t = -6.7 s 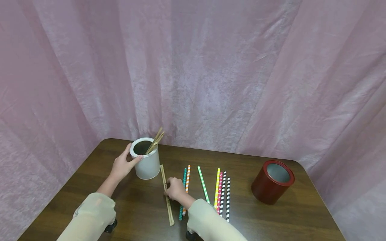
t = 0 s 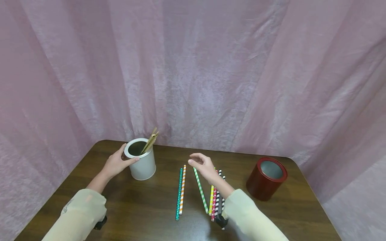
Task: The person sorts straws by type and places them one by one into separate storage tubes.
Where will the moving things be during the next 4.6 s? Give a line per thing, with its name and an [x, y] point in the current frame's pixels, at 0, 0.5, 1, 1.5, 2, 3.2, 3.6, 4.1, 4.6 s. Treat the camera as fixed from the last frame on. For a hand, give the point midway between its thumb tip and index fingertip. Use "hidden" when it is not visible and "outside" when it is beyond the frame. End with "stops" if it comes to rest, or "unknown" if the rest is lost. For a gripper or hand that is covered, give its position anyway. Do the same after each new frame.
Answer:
left hand: [133, 150] [129, 150] [128, 156] [140, 167] [162, 179] [174, 178] [177, 176] [179, 177] [179, 178]
right hand: [188, 158] [210, 166] [234, 166] [260, 165] [275, 167] [277, 171] stops

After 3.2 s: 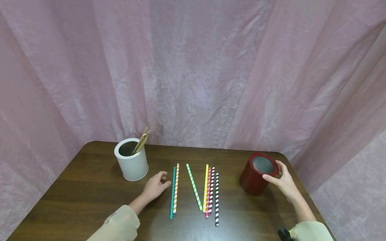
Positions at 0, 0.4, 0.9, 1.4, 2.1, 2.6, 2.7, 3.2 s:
teal polka-dot straw: [173, 193] [173, 193] [173, 193] [170, 192] [172, 188] [173, 180] [173, 178] [183, 164]
left hand: [168, 177] [170, 175] [172, 176] [173, 177] [174, 172] [175, 164] [176, 162] [184, 152]

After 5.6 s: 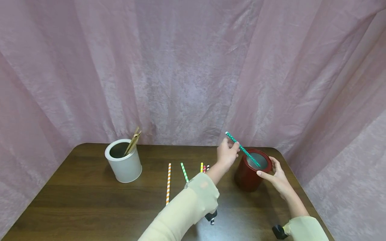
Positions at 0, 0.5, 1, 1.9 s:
teal polka-dot straw: [243, 149] [249, 159] stops
left hand: [235, 142] [241, 150] [242, 156] [214, 153]

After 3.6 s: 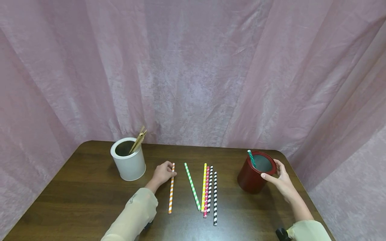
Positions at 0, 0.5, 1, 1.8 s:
orange-and-white striped straw: [172, 187] [171, 188] [171, 188] [183, 177]
left hand: [173, 170] [172, 173] [172, 173] [181, 160]

